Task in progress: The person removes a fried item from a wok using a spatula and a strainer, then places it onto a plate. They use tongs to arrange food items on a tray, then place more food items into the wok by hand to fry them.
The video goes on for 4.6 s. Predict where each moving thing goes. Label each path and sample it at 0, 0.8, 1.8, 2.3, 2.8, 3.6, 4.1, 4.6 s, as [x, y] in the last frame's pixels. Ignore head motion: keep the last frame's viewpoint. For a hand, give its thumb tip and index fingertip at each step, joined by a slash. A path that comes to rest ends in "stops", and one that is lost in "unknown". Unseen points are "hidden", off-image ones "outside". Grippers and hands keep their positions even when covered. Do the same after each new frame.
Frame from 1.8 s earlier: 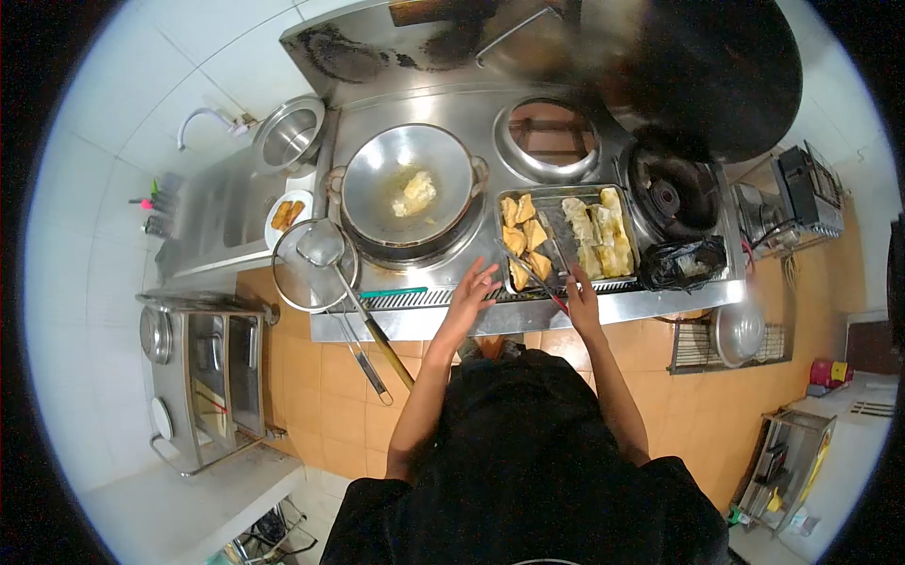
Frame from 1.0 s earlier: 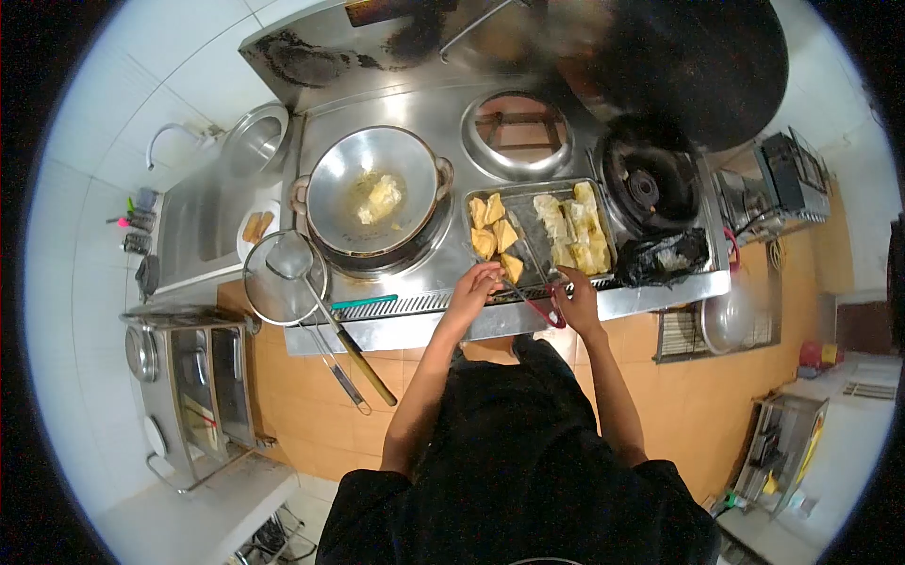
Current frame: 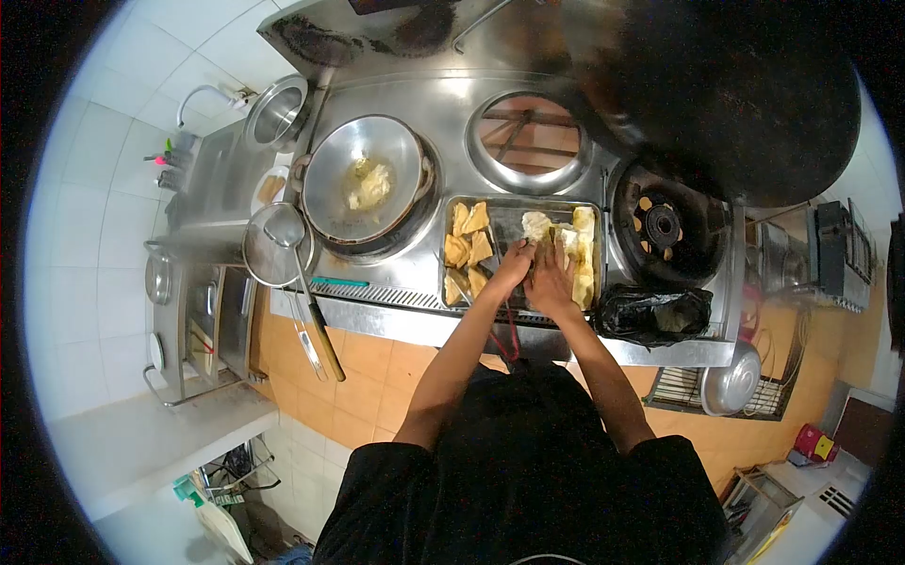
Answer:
long pale battered food piece: [537, 234] [535, 235] [537, 256] [537, 250] [536, 245] [536, 258] stops
left hand: [534, 237]/[527, 239] [528, 230]/[523, 237] [523, 233]/[520, 240] [525, 236]/[527, 240] [523, 235]/[526, 239] [519, 226]/[522, 235] [516, 226]/[518, 233] [522, 234]/[522, 238]
right hand: [527, 277]/[542, 240] [526, 264]/[539, 225] [553, 253]/[551, 229] [538, 264]/[542, 232] [529, 270]/[543, 234] [538, 246]/[549, 228] [542, 241]/[545, 221] [534, 250]/[539, 234]

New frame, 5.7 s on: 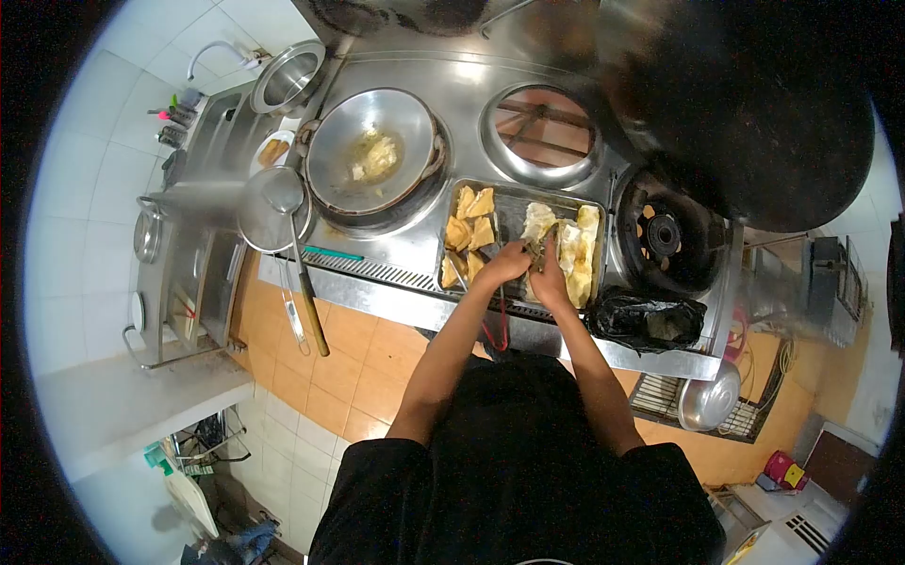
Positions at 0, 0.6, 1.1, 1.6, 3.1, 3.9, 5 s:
left hand: [531, 255]/[530, 242] [536, 267]/[530, 253] [542, 263]/[530, 235] [544, 276]/[534, 240] [446, 258]/[430, 228] [347, 258]/[369, 243] [395, 284]/[400, 268]
right hand: [529, 261]/[551, 228] [534, 276]/[534, 231] [549, 268]/[551, 225] [559, 275]/[569, 235] [462, 245]/[440, 231] [356, 275]/[362, 254] [471, 286]/[482, 251]

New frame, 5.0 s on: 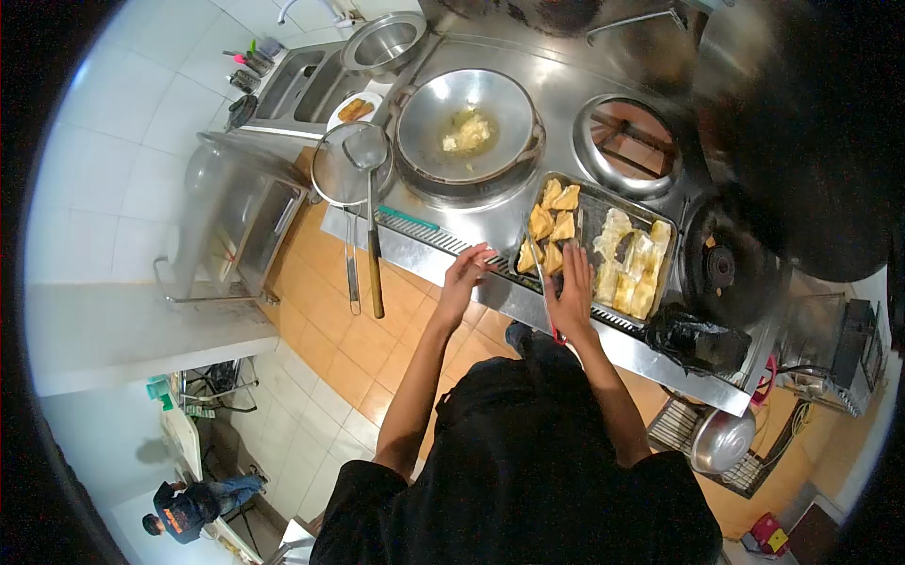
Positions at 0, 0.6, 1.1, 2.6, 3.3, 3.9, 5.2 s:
left hand: [481, 255]/[486, 242] [481, 329]/[484, 314] [470, 259]/[478, 263] [322, 241]/[333, 244] [353, 263]/[363, 275] [330, 229]/[336, 234] [331, 236]/[340, 234]
right hand: [551, 273]/[569, 241] [549, 334]/[562, 302] [551, 292]/[556, 274] [368, 270]/[369, 254] [369, 280]/[379, 258] [381, 257]/[390, 247] [374, 259]/[379, 264]

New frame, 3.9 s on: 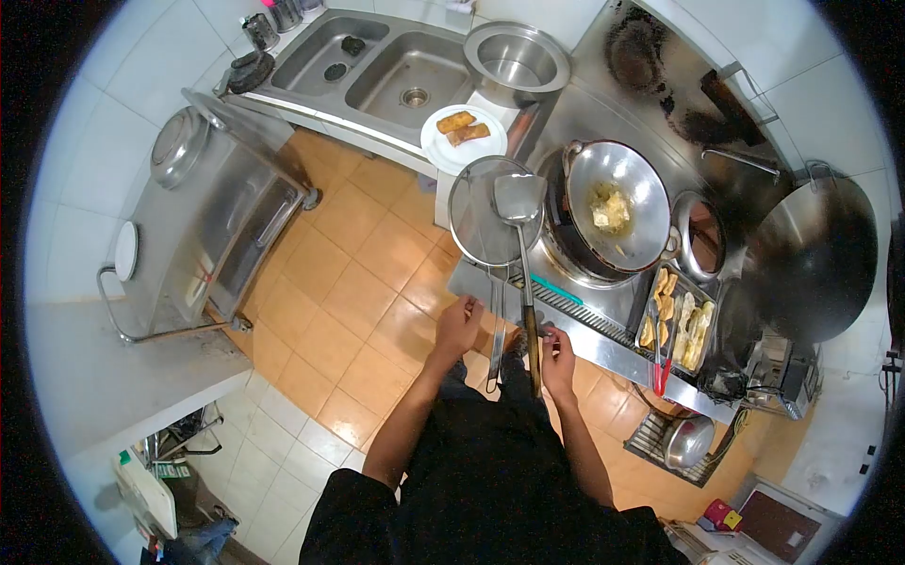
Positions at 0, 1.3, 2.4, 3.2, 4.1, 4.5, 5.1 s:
left hand: [482, 299]/[477, 301] [509, 316]/[514, 313] [523, 332]/[533, 326] [573, 358]/[576, 317] [577, 380]/[581, 349] [565, 356]/[567, 333] [519, 325]/[527, 312]
right hand: [546, 336]/[550, 324] [560, 345]/[550, 345] [555, 356]/[547, 351] [586, 335]/[579, 301] [605, 334]/[611, 307] unknown

